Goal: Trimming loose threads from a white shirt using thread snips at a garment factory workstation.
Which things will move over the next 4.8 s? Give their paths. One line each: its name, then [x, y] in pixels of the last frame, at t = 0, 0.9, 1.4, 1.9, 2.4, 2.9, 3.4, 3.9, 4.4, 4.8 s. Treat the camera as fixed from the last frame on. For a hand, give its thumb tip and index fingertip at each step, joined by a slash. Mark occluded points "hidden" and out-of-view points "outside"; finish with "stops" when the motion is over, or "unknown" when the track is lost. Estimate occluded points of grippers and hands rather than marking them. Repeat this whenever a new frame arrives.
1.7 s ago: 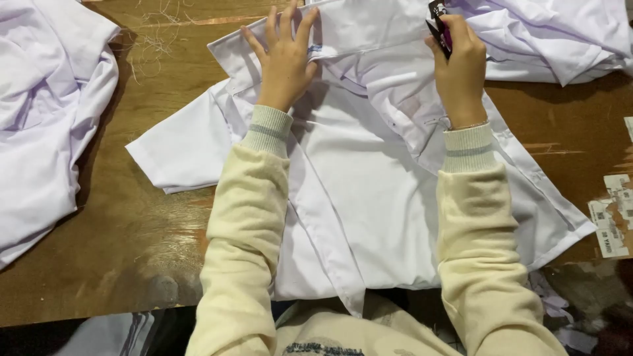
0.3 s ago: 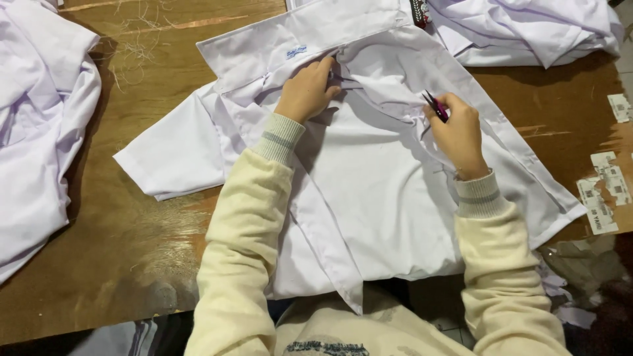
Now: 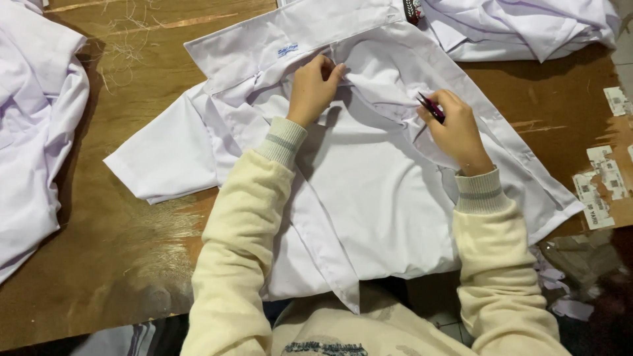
purple and black thread snips: [431, 108] [412, 94] [417, 103] [417, 111] [416, 125] [420, 134] [427, 127] [429, 105] stops
left hand: [342, 65]/[336, 75] [342, 56]/[326, 61] [340, 82]/[356, 75] [334, 69]/[354, 59] [331, 70]/[334, 67] [353, 97]/[348, 31] [333, 115]/[335, 23] [377, 124]/[374, 125] [377, 125]/[382, 123] [391, 119]/[386, 120]
right hand: [421, 109]/[428, 109] [398, 91]/[408, 96] [408, 102]/[410, 94] [432, 117]/[407, 100] [424, 126]/[401, 123] [418, 135]/[401, 134] [420, 128]/[405, 96] [415, 106]/[424, 99] [411, 107]/[419, 101] [411, 108]/[418, 102]

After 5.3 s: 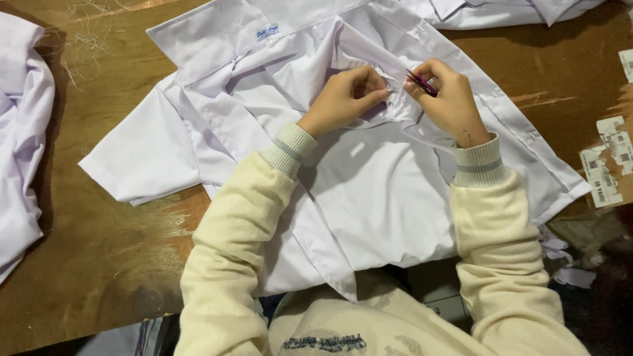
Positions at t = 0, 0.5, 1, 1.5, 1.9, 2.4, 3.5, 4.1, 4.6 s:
white short-sleeved shirt: [340, 147] [337, 147] [331, 145] [330, 144] [327, 143] stops
purple and black thread snips: [422, 84] [422, 87] [408, 95] [413, 95] [423, 88] [412, 111] [405, 110] stops
left hand: [388, 94]/[381, 93] [373, 99]/[375, 96] [378, 108]/[373, 112] [379, 107]/[376, 108] [376, 98]/[372, 102] stops
right hand: [406, 85]/[413, 82] [404, 92]/[412, 79] [399, 103]/[404, 84] [398, 103]/[402, 83] [413, 103]/[415, 75] [406, 116]/[407, 105] [403, 114]/[405, 112] [398, 113]/[402, 109] [398, 111]/[400, 109]

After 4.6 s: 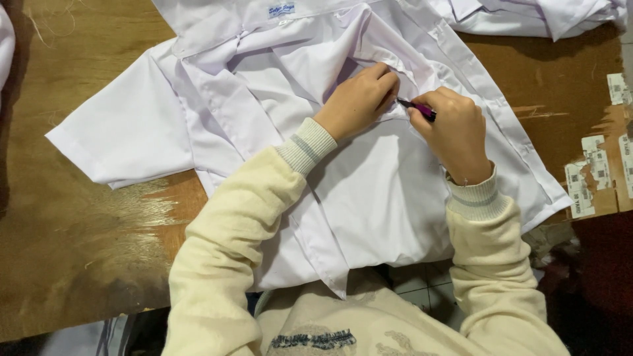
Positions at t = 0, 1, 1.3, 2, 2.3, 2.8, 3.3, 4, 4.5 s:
white short-sleeved shirt: [331, 136] [345, 142] [345, 142] [350, 142] [348, 138] stops
purple and black thread snips: [417, 108] [472, 53] [448, 64] [452, 74] [447, 74] [455, 74] [464, 67] [473, 70] [463, 74]
right hand: [413, 109]/[415, 107] [471, 67]/[471, 54] [451, 70]/[455, 56] [414, 92]/[451, 77] [423, 86]/[447, 75] [429, 79]/[450, 74] [443, 66]/[461, 65] [428, 82]/[469, 70] [426, 84]/[461, 74]

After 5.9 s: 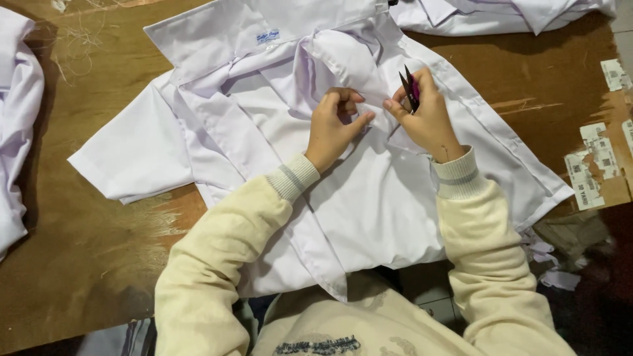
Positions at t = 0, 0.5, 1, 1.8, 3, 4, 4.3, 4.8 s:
purple and black thread snips: [410, 89] [401, 109] [409, 101] [453, 97] [435, 112] [417, 111] stops
left hand: [373, 115]/[358, 101] [373, 119]/[363, 81] [374, 115]/[370, 92] [381, 120]/[388, 105] [386, 113]/[408, 88] [389, 117]/[411, 93] stops
right hand: [387, 102]/[408, 92] [377, 100]/[399, 102] [384, 95]/[406, 97] [416, 84]/[443, 91] [423, 117]/[423, 96] [403, 116]/[406, 99] stops

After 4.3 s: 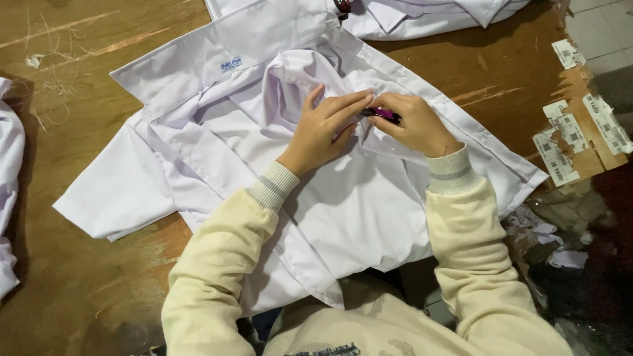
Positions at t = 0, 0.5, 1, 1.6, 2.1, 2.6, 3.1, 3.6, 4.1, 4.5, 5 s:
purple and black thread snips: [382, 114] [384, 114] [386, 113] [382, 117] [382, 117] [384, 113] [391, 106] [385, 108] [392, 104] [401, 95] [382, 112]
left hand: [356, 123]/[371, 99] [355, 122]/[371, 98] [354, 121]/[368, 95] [357, 122]/[370, 96] [356, 123]/[371, 95] [354, 122]/[370, 93] [216, 53]/[196, 22] [69, 104]/[32, 71] [105, 63]/[121, 64] [323, 112]/[343, 100] [340, 118]/[339, 102]
right hand: [369, 119]/[369, 106] [370, 119]/[370, 107] [374, 119]/[375, 103] [372, 125]/[373, 110] [372, 126]/[373, 112] [374, 120]/[374, 108] [384, 113]/[386, 101] [377, 114]/[379, 102] [382, 109]/[385, 98] [383, 106]/[389, 89] [367, 129]/[372, 115]

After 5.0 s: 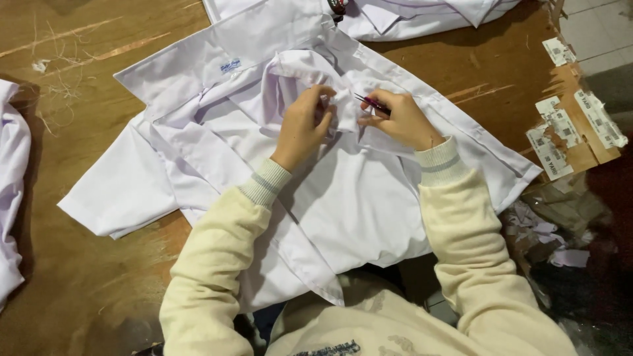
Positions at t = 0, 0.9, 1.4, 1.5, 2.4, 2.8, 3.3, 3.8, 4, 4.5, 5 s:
purple and black thread snips: [374, 105] [381, 100] [379, 103] [379, 103] [380, 103] [381, 104] [378, 106] [375, 103] [379, 101] [340, 126] [340, 140]
left hand: [333, 111]/[331, 95] [288, 91]/[278, 87] [301, 79]/[301, 80] [302, 81]/[301, 85] [257, 57]/[256, 59] [193, 35]/[197, 39] [22, 55]/[14, 53] [33, 67]/outside [33, 33]/[45, 44] [279, 91]/[280, 78] [266, 97]/[271, 89]
right hand: [360, 122]/[364, 108] [373, 114]/[375, 107] [368, 111]/[382, 112] [366, 112]/[380, 112] [371, 112]/[380, 111] [369, 113]/[382, 113] [366, 116]/[374, 117] [367, 111]/[372, 113] [366, 106]/[370, 106] [333, 133]/[339, 114] [332, 146]/[338, 125]

